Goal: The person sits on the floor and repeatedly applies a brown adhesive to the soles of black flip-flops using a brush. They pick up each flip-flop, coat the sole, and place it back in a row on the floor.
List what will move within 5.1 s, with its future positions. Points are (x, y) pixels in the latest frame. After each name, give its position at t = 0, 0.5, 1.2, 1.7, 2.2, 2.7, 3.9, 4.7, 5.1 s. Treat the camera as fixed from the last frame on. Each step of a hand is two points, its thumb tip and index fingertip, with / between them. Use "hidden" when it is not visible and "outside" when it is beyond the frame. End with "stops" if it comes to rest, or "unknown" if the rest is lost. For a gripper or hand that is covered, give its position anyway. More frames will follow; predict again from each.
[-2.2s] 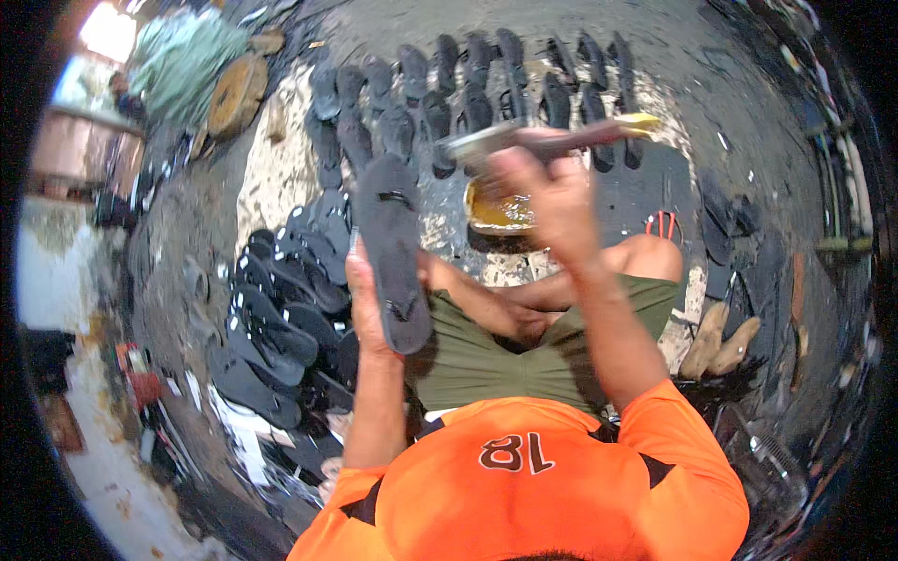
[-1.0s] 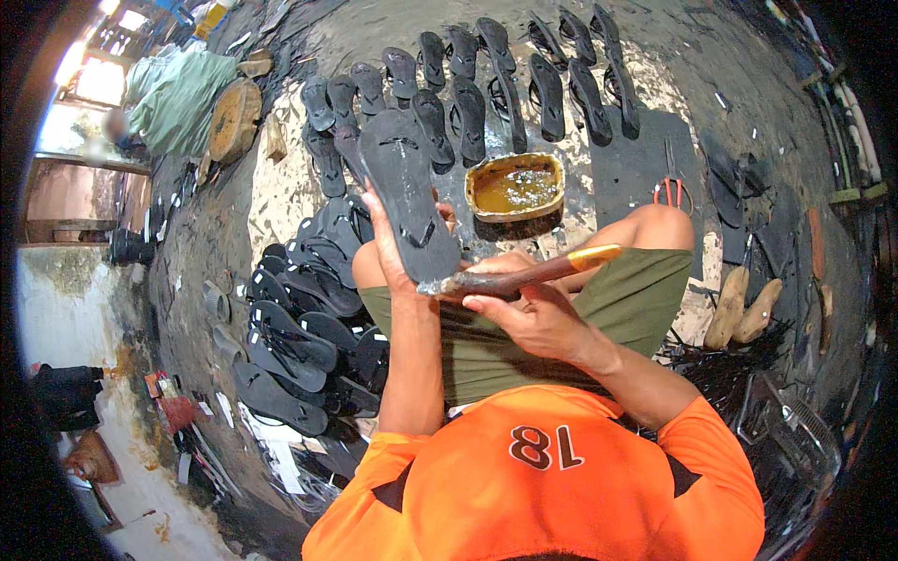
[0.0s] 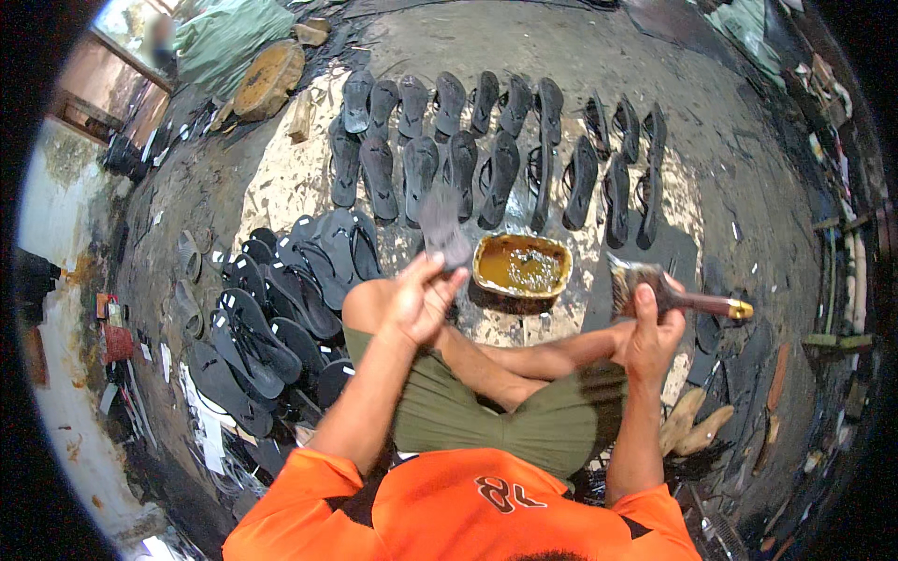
wooden-handled glue brush: (676, 297) (722, 339) (603, 245) (583, 243) (535, 238) (564, 261) (506, 336) (702, 321) (716, 299)
black flip-flop: (443, 227) (350, 101) stops
black flip-flop: (229, 390) (229, 390) (229, 390) (352, 330) (432, 320) (444, 333) (454, 255) (403, 92) (429, 96)
left hand: (436, 252)/(440, 244) (377, 122)/(371, 120) (241, 407)/(233, 423) (377, 383)/(348, 345) (387, 310)/(421, 284) (396, 327)/(433, 304) (417, 249)/(460, 256) (404, 107)/(400, 112) (420, 119)/(423, 122)
right hand: (643, 289)/(653, 274) (697, 324)/(706, 314) (568, 249)/(574, 248) (567, 255)/(569, 239) (496, 260)/(505, 234) (532, 265)/(540, 240) (476, 359)/(479, 326) (680, 312)/(687, 300) (688, 287)/(693, 285)

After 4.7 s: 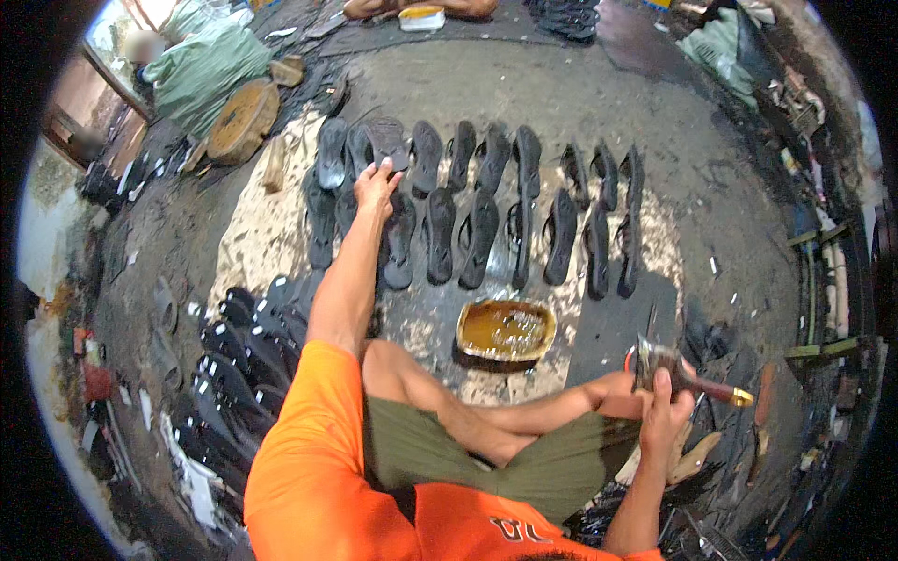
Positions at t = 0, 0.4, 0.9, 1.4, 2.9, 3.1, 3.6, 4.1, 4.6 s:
wooden-handled glue brush: (688, 379) (701, 358) (606, 295) (517, 309) (586, 343) (543, 389) (527, 360) (656, 368) (686, 370)
black flip-flop: (386, 144) (412, 148) stops
black flip-flop: (238, 406) (238, 406) (238, 406) (258, 392) (445, 387) (427, 367) (459, 352) (433, 331) (431, 157)
left hand: (387, 161)/(382, 164) (402, 173)/(405, 176) (236, 427)/(224, 431) (256, 416)/(249, 406) (405, 408)/(438, 379) (390, 383)/(434, 360) (425, 354)/(467, 338) (400, 333)/(438, 327) (424, 190)/(415, 182)
right hand: (666, 372)/(672, 359) (674, 349)/(678, 344) (581, 302)/(581, 290) (512, 323)/(519, 307) (527, 367)/(541, 333) (491, 410)/(501, 385) (472, 396)/(484, 372) (611, 365)/(626, 337) (664, 360)/(672, 347)

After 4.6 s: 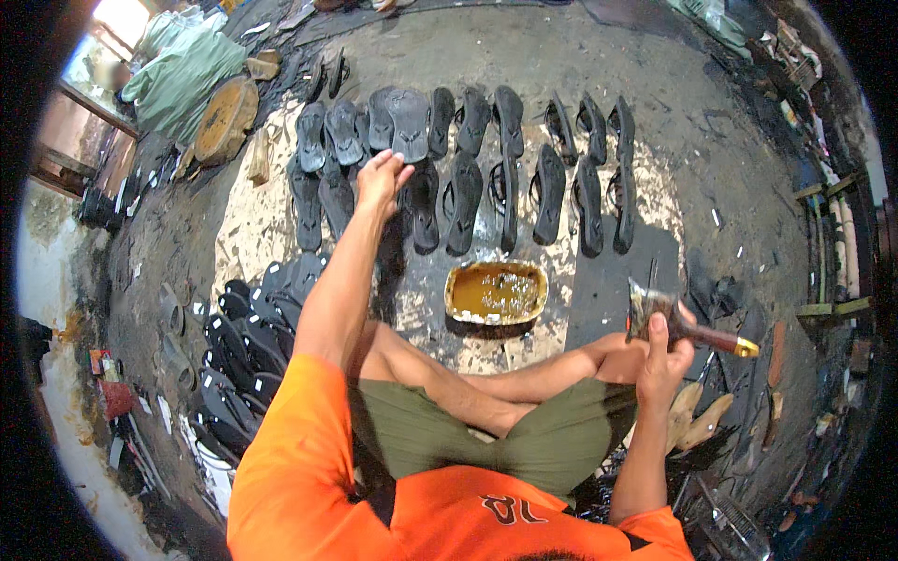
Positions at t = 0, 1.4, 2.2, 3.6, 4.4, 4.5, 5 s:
wooden-handled glue brush: (688, 328) (523, 264) (511, 356) (475, 398) (692, 349) (702, 360) (655, 295)
black flip-flop: hidden (305, 378) (436, 359) (426, 296) (441, 111) (459, 101) (453, 118)
left hand: (402, 159)/(395, 152) (305, 408)/(290, 384) (384, 357)/(412, 323) (379, 293)/(424, 284) (444, 136)/(444, 134) (455, 127)/(450, 123) (358, 217)/(371, 221)
right hand: (662, 318)/(671, 304) (508, 278)/(509, 261) (459, 372)/(469, 338) (456, 416)/(451, 392) (654, 339)/(669, 322) (667, 353)/(681, 338) (623, 301)/(632, 293)

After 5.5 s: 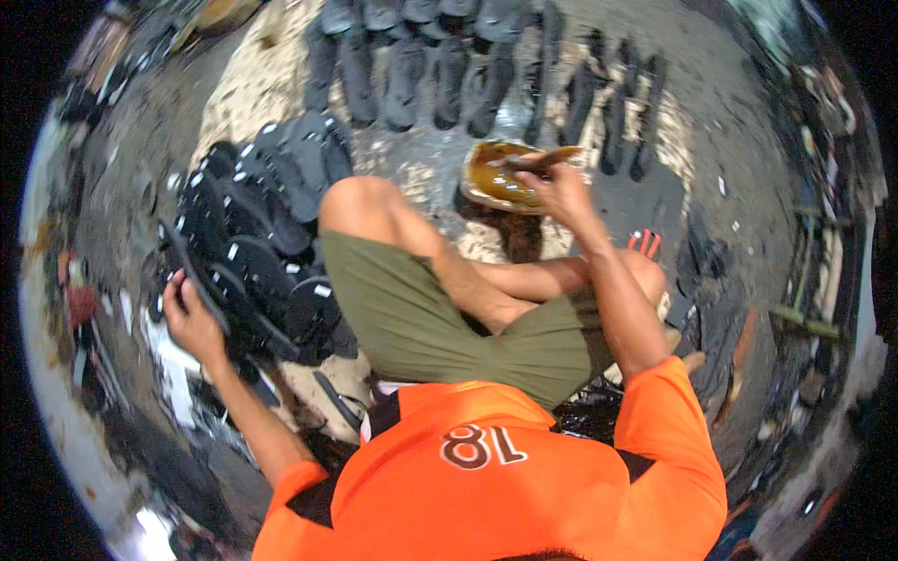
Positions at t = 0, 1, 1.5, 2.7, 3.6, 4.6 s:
wooden-handled glue brush: (536, 161) (603, 150) (606, 151) (699, 263) (714, 324) (713, 275)
black flip-flop: (196, 280) (479, 238) (472, 225) (434, 172) (552, 21) (545, 24)
left hand: (189, 283)/(184, 274) (442, 227)/(462, 194) (421, 220)/(442, 172) (393, 177)/(427, 176) (551, 39)/(543, 45) (538, 37)/(513, 37)
right hand: (523, 176)/(527, 162) (541, 181)/(552, 157) (557, 171)/(576, 141) (669, 245)/(678, 226) (696, 300)/(701, 297) (691, 252)/(694, 254)

